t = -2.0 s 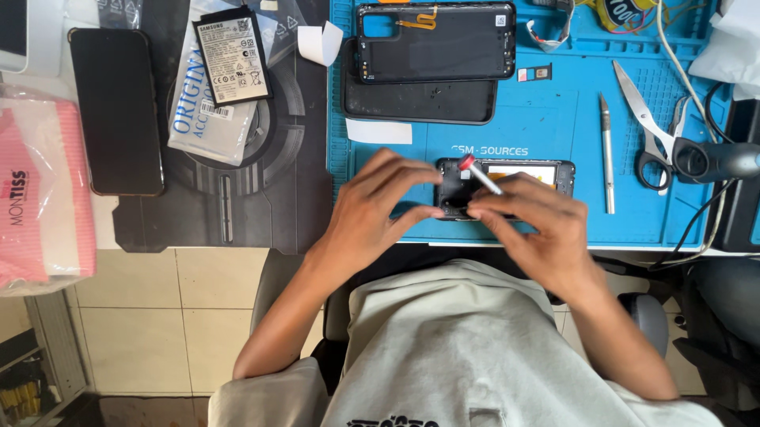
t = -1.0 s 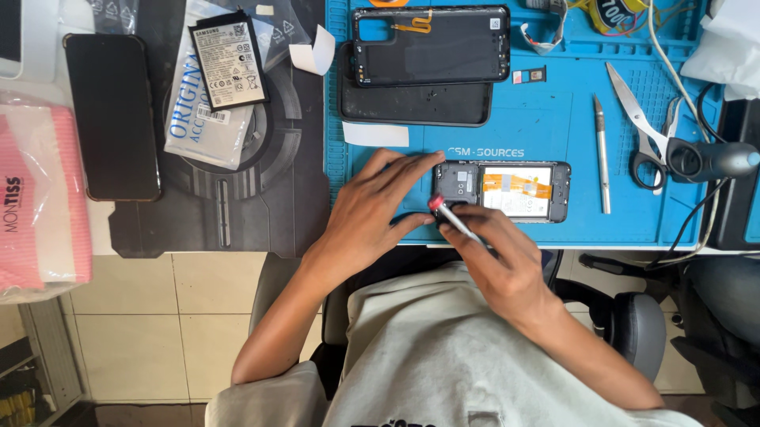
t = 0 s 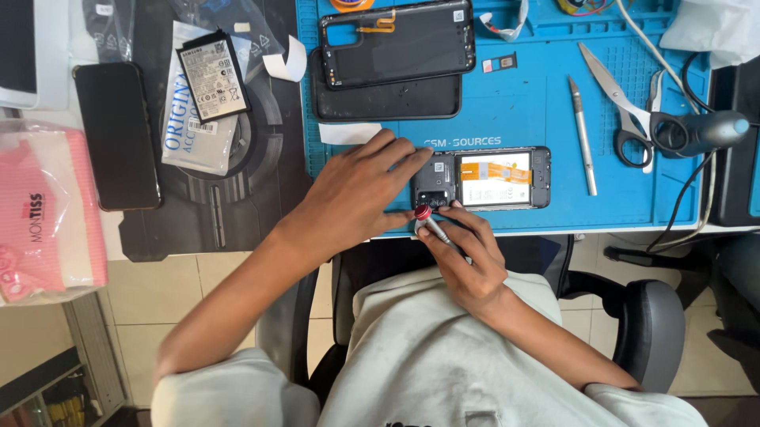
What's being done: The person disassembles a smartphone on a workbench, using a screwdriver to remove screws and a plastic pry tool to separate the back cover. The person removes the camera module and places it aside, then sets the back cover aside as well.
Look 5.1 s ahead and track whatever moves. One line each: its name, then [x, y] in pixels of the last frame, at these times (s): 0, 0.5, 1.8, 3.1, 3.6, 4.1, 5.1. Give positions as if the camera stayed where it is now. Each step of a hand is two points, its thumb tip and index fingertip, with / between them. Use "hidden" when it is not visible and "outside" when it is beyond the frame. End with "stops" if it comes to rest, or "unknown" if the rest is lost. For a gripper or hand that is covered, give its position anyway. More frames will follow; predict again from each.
opened smartphone: [482, 179] [480, 177] [481, 176] [473, 185] [473, 185] [473, 185] [475, 198]
red-capped screwdriver: [442, 235] [425, 206] [447, 227] [493, 165] [410, 155] [388, 174] [372, 191]
black camera module cover: [435, 181] [434, 174] [436, 180] [429, 193] [429, 193] [429, 193] [430, 203]
left hand: [410, 220]/[425, 149] [405, 214]/[432, 147] [416, 206]/[439, 160] [402, 219]/[425, 146] [397, 213]/[372, 147] [411, 233]/[390, 222] [423, 216]/[406, 211]
right hand: [423, 235]/[424, 226] [435, 226]/[424, 211] [422, 220]/[435, 224] [458, 183]/[466, 173] [426, 179]/[413, 171] [424, 188]/[401, 183] [414, 195]/[394, 196]

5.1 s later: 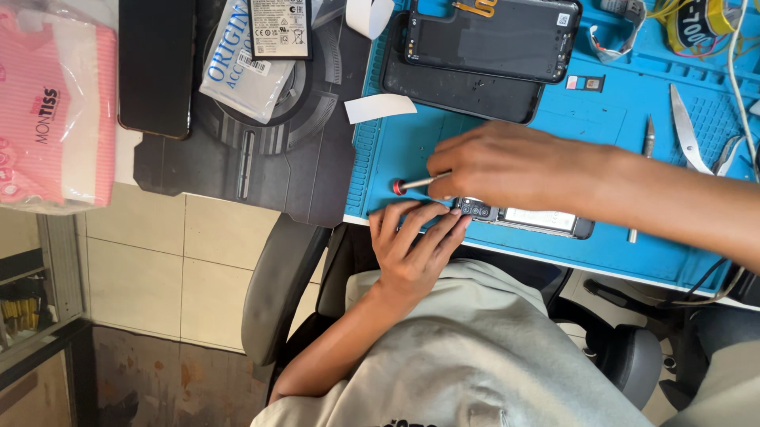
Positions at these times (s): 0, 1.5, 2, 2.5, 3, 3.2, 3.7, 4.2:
red-capped screwdriver: [425, 181] [446, 170] [430, 163] [414, 151] [396, 152] [385, 156] [473, 103] [494, 108]
black camera module cover: [476, 208] [477, 203] [479, 199] [478, 200] [474, 208] [472, 210] [477, 191] [474, 188]
left hand: [467, 220]/[455, 212] [468, 218]/[453, 206] [468, 220]/[454, 206] [474, 222]/[452, 203] [476, 224]/[453, 195] [478, 225]/[452, 193] [480, 224]/[452, 185] [477, 219]/[450, 181]
right hand: [469, 198]/[447, 193] [490, 185]/[455, 177] [487, 172]/[443, 175] [469, 171]/[454, 166] [456, 168]/[461, 161] [445, 169]/[453, 162] [485, 145]/[483, 136] [493, 145]/[494, 138]

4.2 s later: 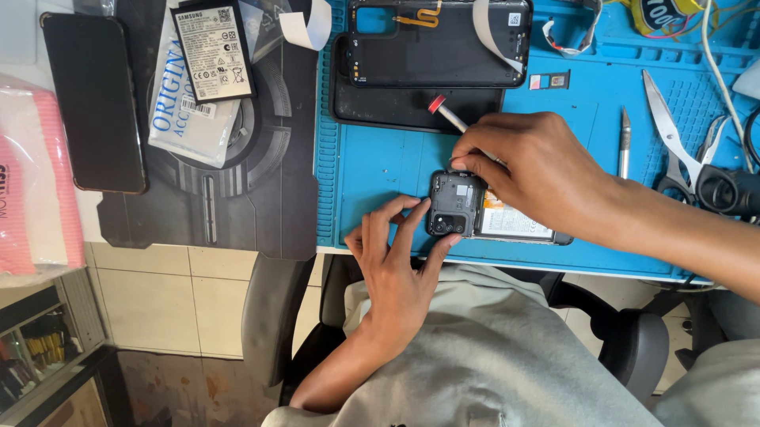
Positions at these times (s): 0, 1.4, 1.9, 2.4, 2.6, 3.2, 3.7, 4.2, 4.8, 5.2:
opened smartphone: [499, 213] [505, 203] [504, 202] [502, 203] [506, 204] [506, 202] [513, 202] stops
red-capped screwdriver: [460, 125] [520, 224] [522, 228] [504, 233] [521, 233] [520, 227] [522, 249] [534, 240] [520, 241] [531, 221]
white plastic pry pick: hidden [482, 230] [481, 228] [476, 229] [481, 229] [479, 228] [486, 226] [486, 218] stops
left hand: [457, 238]/[424, 203] [453, 246]/[465, 168] [451, 244]/[456, 170] [448, 244]/[455, 171] [450, 243]/[456, 172] [442, 237]/[445, 175] [447, 235]/[449, 175] stops
right hand: [463, 163]/[463, 156] [490, 242]/[499, 223] [487, 239]/[498, 224] [475, 245]/[482, 229] [489, 239]/[496, 227] [488, 234]/[495, 223] [483, 234]/[501, 235] [488, 226]/[505, 228] [481, 222]/[496, 226] [497, 218]/[508, 209]

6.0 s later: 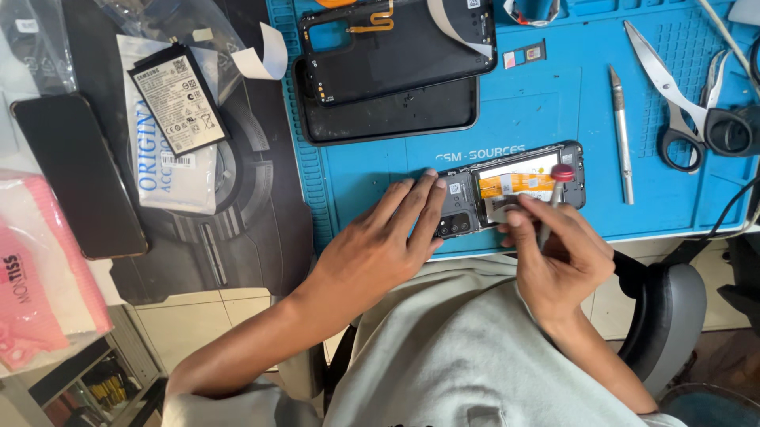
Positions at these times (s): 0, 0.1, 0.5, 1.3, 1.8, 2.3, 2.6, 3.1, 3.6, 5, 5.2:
opened smartphone: [507, 189] [509, 190] [511, 196] [510, 197] [519, 190] [516, 188] [515, 184] [518, 192] [551, 212] [619, 240] [572, 244]
red-capped screwdriver: [553, 202] [548, 206] [596, 204] [671, 146] [473, 211] [465, 216] [451, 208] [456, 228] [550, 252] [740, 137] [668, 134]
white plastic pry pick: [500, 211] [498, 213] [535, 201] [606, 174] [617, 174] stops
black camera module cover: [458, 204] [458, 205] [460, 208] [458, 210] [457, 203] [452, 206] [451, 198] [454, 203] [507, 219] [605, 257] [553, 235]
left hand: [436, 242]/[435, 185] [429, 237]/[433, 187] [411, 229]/[429, 192] [456, 243]/[514, 212] [449, 244]/[487, 220] [446, 246]/[467, 220] [436, 241]/[457, 222] [440, 253]/[423, 171] [507, 281]/[455, 166] [604, 348]/[588, 208] [497, 310]/[566, 166]
right hand: [513, 214]/[524, 197] [510, 216]/[522, 200] [549, 205]/[564, 200] [615, 176]/[635, 158] [465, 247]/[466, 218] [474, 249]/[466, 224] [488, 237]/[465, 220] [465, 244]/[462, 221] [512, 260]/[534, 242] [662, 174]/[680, 142] [602, 188]/[625, 153]

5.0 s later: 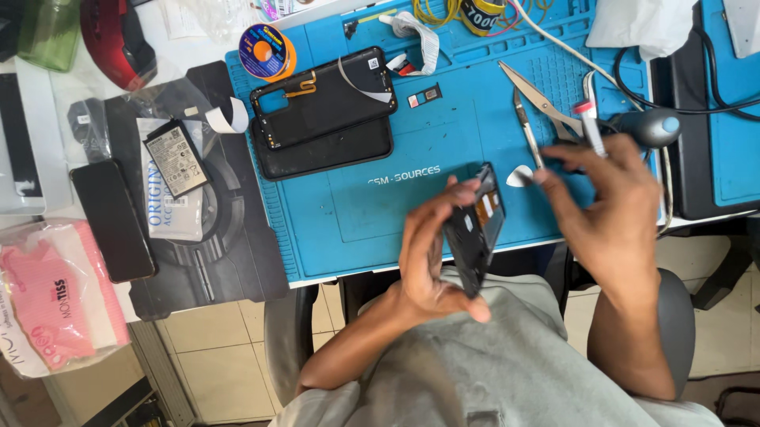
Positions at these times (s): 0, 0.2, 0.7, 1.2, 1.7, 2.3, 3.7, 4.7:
opened smartphone: [475, 225] [429, 230] [410, 285] [393, 265] [388, 258] [392, 254] [387, 244] [396, 246]
red-capped screwdriver: [594, 134] [546, 140] [530, 137] [532, 141] [538, 137] [525, 217] [466, 193] [474, 210]
white plastic pry pick: [519, 177] [519, 177] [510, 182] [506, 185] [509, 184] [461, 220] [423, 201] hidden
black camera module cover: [467, 241] [414, 224] [410, 267] [392, 242] [390, 235] [395, 232] [386, 227] [397, 229]
left hand: [482, 322]/[442, 201] [366, 284]/[426, 172] [318, 240]/[474, 237] [314, 204]/[454, 214] [317, 202]/[449, 208] [329, 207]/[449, 202] [329, 220]/[433, 185] [334, 214]/[445, 197]
right hand: [545, 173]/[549, 144] [507, 192]/[517, 160] [507, 192]/[521, 171] [509, 193]/[519, 174] [517, 190]/[525, 176] [465, 216]/[483, 212] [453, 207]/[429, 184] [455, 240]/[438, 201]

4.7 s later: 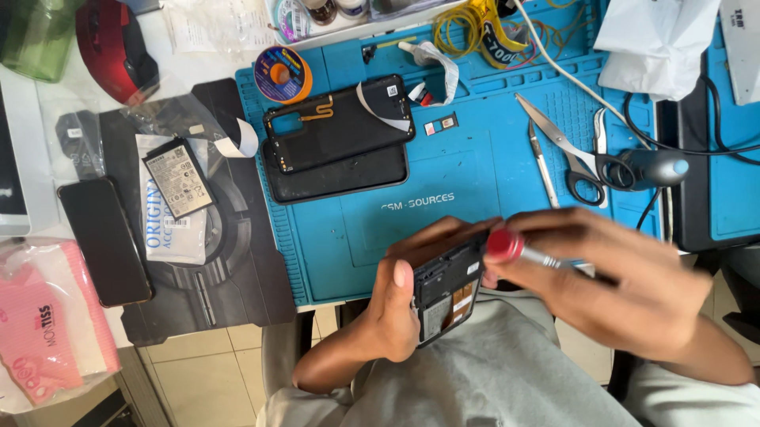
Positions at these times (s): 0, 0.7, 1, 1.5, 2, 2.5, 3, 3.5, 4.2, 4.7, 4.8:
opened smartphone: [449, 288] [459, 295] [457, 297] [456, 290] [462, 290] [455, 284] [439, 267] [400, 281] [404, 306] [447, 307] [450, 298]
red-capped screwdriver: [538, 256] [549, 233] [542, 254] [506, 230] [523, 229] [552, 204] [565, 192] [535, 187] [422, 301] [418, 293] [430, 318]
white plastic pry pick: hidden hidden hidden hidden hidden hidden hidden [501, 231] [506, 257] stops
black camera module cover: [449, 270] [460, 280] [458, 280] [455, 276] [465, 282] hidden hidden hidden hidden hidden hidden
left hand: [395, 262]/[487, 231] [407, 254]/[503, 255] [408, 255]/[500, 250] [417, 267]/[494, 244] [424, 266]/[504, 270] [400, 222]/[500, 242] [377, 205]/[480, 197] [315, 243]/[421, 202] [299, 339]/[398, 209] [386, 358]/[409, 223] [398, 348]/[403, 222]
right hand: [514, 285]/[501, 246] [521, 263]/[518, 236] [506, 281]/[509, 245] [508, 259]/[487, 239] [509, 276]/[484, 260] [533, 249]/[515, 235] [536, 213]/[536, 189] [502, 224]/[511, 196] [413, 330]/[418, 307] [422, 321]/[407, 303] [440, 342]/[420, 327]

